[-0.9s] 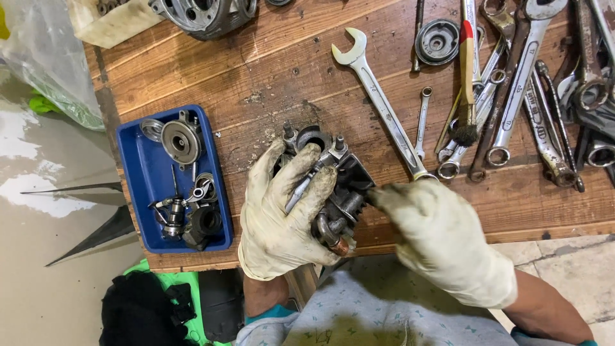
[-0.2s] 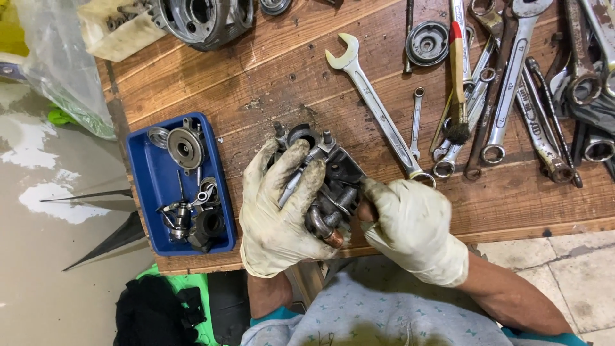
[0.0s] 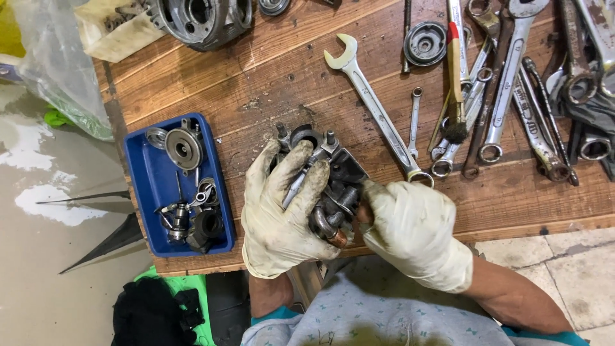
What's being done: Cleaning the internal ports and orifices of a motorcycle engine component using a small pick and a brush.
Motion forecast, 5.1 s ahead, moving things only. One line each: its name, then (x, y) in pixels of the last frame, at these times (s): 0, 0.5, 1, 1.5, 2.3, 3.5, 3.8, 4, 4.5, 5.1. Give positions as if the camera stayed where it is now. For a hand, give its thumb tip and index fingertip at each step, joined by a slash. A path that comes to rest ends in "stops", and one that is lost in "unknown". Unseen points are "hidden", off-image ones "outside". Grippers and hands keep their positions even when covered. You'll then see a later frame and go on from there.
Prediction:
small thin metal pick: (360, 185) (360, 183) (370, 185) (360, 183) (372, 187) (370, 178) (375, 179) (379, 180) (371, 186) (378, 178)
left hand: (348, 228)/(322, 168) (353, 232)/(320, 168) (355, 226)/(330, 172) (349, 223)/(324, 167) (354, 231)/(323, 177) (342, 213)/(317, 163) (347, 213)/(322, 162) (349, 214)/(322, 158) stops
right hand: (372, 201)/(369, 181) (375, 196)/(367, 184) (383, 196)/(382, 188) (373, 194)/(370, 185) (415, 205)/(385, 187) (403, 193)/(380, 173) (409, 195)/(396, 178) (407, 202)/(392, 172) (414, 213)/(385, 181) (398, 190)/(385, 177)

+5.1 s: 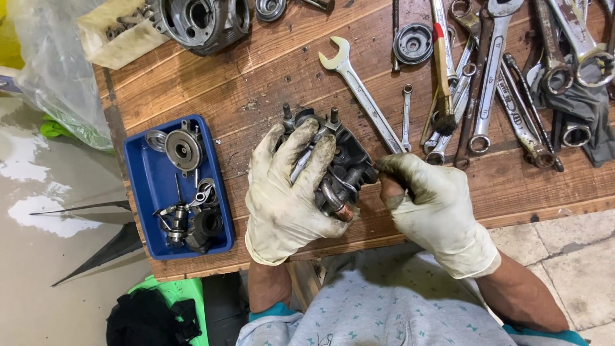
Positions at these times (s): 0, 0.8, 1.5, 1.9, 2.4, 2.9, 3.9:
left hand: (352, 199)/(327, 145) (352, 202)/(338, 144) (354, 201)/(342, 143) (356, 200)/(345, 144) (355, 201)/(343, 146) (353, 196)/(343, 145) (357, 211)/(341, 159)
right hand: (393, 178)/(380, 165) (384, 181)/(372, 166) (383, 183)/(369, 166) (390, 183)/(381, 165) (379, 176)/(375, 159) (380, 179)/(371, 156) (374, 193)/(364, 168)

